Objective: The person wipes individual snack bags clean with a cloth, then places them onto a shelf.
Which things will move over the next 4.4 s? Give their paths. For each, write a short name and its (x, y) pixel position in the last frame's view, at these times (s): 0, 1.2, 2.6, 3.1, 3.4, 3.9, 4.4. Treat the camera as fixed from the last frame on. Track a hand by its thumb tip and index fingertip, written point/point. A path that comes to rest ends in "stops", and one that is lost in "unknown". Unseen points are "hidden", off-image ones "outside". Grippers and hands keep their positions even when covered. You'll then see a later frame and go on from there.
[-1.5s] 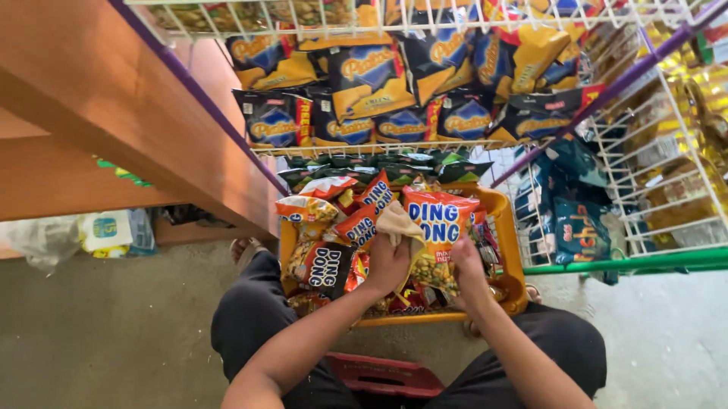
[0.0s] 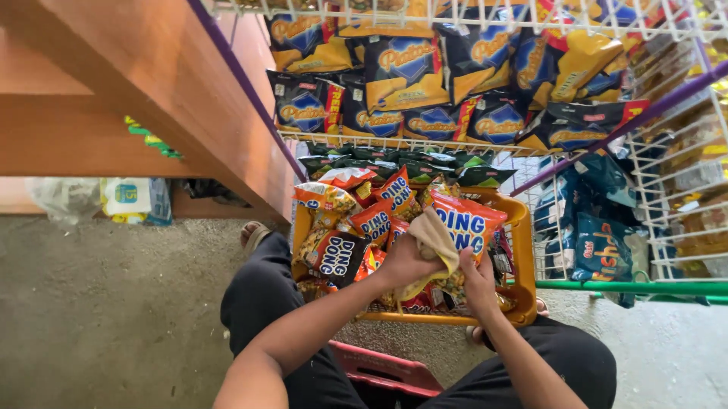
orange Ding Dong snack bag: (462, 241) (458, 236) (442, 249) (464, 227) (453, 231) (453, 227) (433, 248)
beige cleaning cloth: (432, 244) (427, 240) (409, 212) (438, 241) (425, 233) (436, 219) (411, 206)
left hand: (449, 268)/(442, 239) (445, 250)/(440, 226) (418, 212)/(416, 193) (446, 274)/(428, 215) (437, 238)/(419, 193) (447, 245)/(444, 219) (425, 220)/(416, 200)
right hand: (470, 248)/(462, 239) (463, 248)/(456, 235) (451, 254)/(444, 246) (468, 235)/(465, 224) (456, 243)/(457, 226) (456, 240)/(451, 230) (442, 247)/(433, 239)

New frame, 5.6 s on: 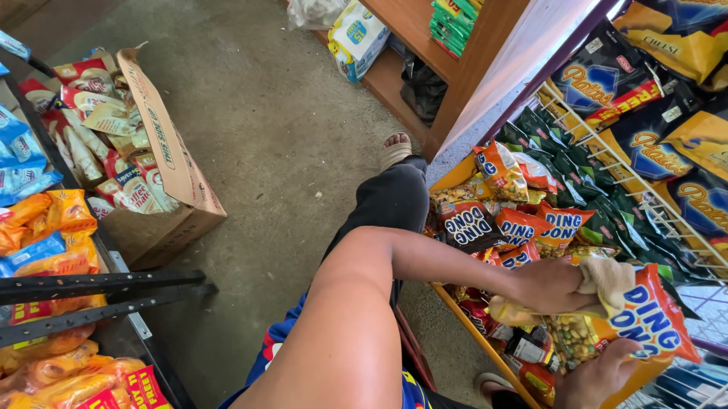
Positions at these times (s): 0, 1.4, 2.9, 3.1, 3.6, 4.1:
orange Ding Dong snack bag: (620, 323) (588, 322) (615, 337) (623, 342) (655, 347) (640, 294)
beige cleaning cloth: (601, 282) (607, 264) (614, 286) (610, 298) (577, 248) (633, 331)
left hand: (601, 308)/(588, 294) (610, 304)/(620, 273) (602, 325)/(616, 301) (597, 342)/(611, 325) (551, 259)/(568, 250) (586, 363)/(661, 342)
right hand: (638, 346)/(626, 323) (608, 330)/(600, 323) (624, 345)/(621, 329) (643, 356)/(631, 335) (701, 381)/(670, 344) (631, 340)/(613, 303)

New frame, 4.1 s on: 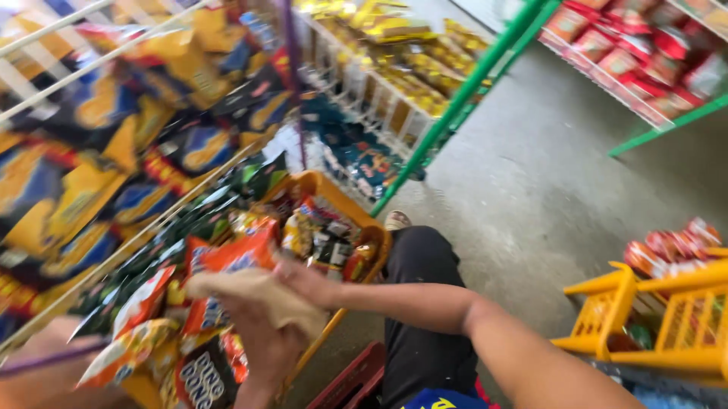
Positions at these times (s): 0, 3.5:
orange Ding Dong snack bag: (241, 259) (274, 270)
beige cleaning cloth: (259, 295) (272, 314)
left hand: (303, 310)/(257, 286) (316, 368)/(278, 341)

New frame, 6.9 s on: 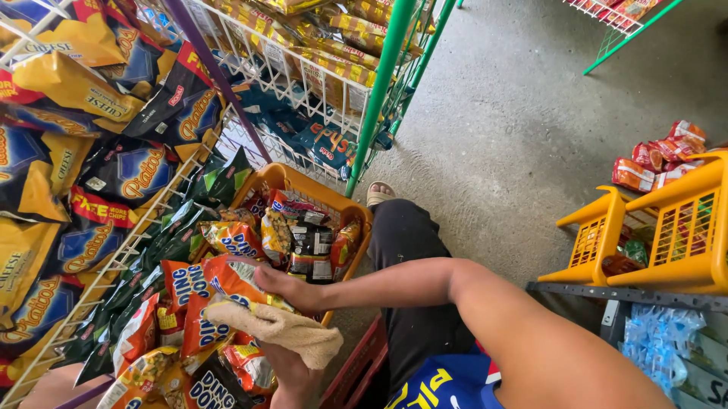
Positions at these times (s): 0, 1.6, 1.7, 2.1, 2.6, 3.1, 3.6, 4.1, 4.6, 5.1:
orange Ding Dong snack bag: (241, 284) (252, 325) (248, 316) (239, 308) (236, 293) (234, 298) (234, 301) (243, 309) (255, 273) (262, 258)
beige cleaning cloth: (275, 328) hidden (246, 348) (225, 333) (247, 323) (241, 334) (239, 337) (215, 347) (171, 321) (240, 296)
right hand: (255, 271)/(225, 259) (266, 326)/(220, 299) (265, 313)/(221, 289) (243, 302)/(216, 270) (243, 290)/(239, 271) (240, 291)/(244, 284) (238, 301)/(243, 292) (244, 319)/(247, 306) (252, 257)/(259, 263) (255, 237)/(256, 243)

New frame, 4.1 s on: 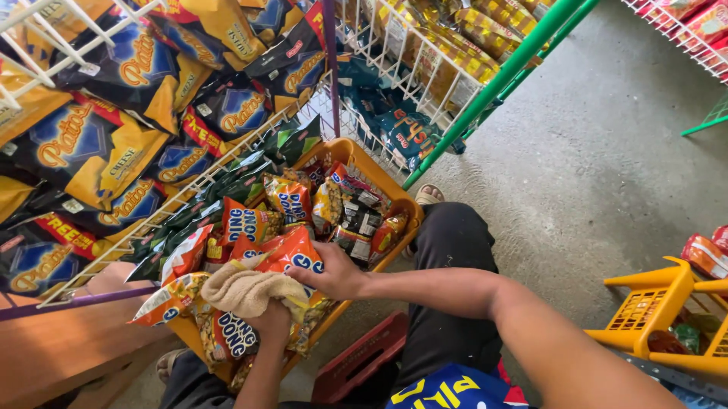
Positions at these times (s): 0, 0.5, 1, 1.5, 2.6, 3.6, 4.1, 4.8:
orange Ding Dong snack bag: (290, 264) (310, 235) (318, 224) (307, 245) (290, 272) (286, 277) (296, 235) (292, 246)
beige cleaning cloth: (250, 290) (222, 252) (291, 251) (273, 261) (225, 266) (219, 274) (276, 258) (273, 264)
left hand: (265, 277)/(250, 269) (237, 258)/(208, 238) (305, 279)/(301, 242) (299, 259)/(293, 247) (241, 256)/(246, 255) (233, 263)/(241, 263) (277, 269)/(294, 263) (299, 263)/(277, 245)
right hand: (291, 273)/(292, 262) (315, 219)/(315, 227) (321, 202)/(317, 209) (309, 244)/(306, 233) (294, 275)/(286, 245) (285, 278)/(282, 251) (300, 231)/(301, 219) (296, 245)/(298, 231)

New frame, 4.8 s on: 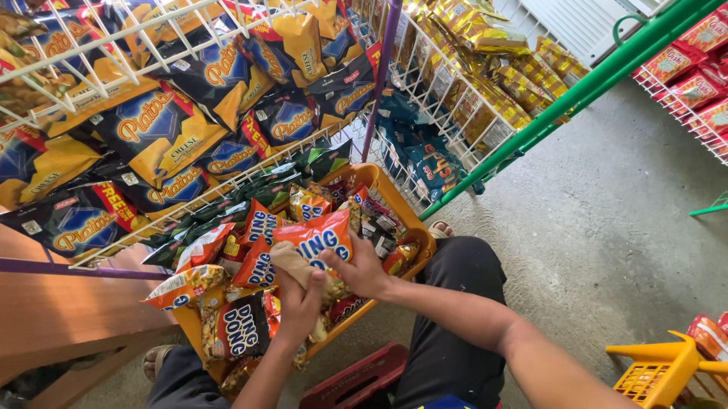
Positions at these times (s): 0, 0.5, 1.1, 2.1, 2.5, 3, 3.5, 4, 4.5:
orange Ding Dong snack bag: (318, 252) (306, 285) (331, 243) (319, 225) (300, 273) (333, 276) (335, 274) (347, 240) (332, 270)
beige cleaning cloth: (295, 266) (256, 267) (310, 277) (237, 244) (317, 270) (317, 271) (309, 273) (321, 257) (321, 282)
left hand: (321, 270)/(301, 250) (251, 259)/(267, 266) (332, 265)/(316, 249) (234, 257)/(244, 247) (336, 283)/(317, 259) (315, 258)/(322, 261) (314, 273)/(315, 259) (359, 284)/(331, 255) (318, 273)/(317, 259)
right hand: (324, 252)/(325, 240) (308, 289)/(312, 268) (337, 241)/(336, 235) (344, 226)/(342, 219) (332, 264)/(329, 256) (339, 252)/(352, 263) (338, 249)/(354, 263) (357, 210)/(361, 235) (336, 247)/(349, 262)

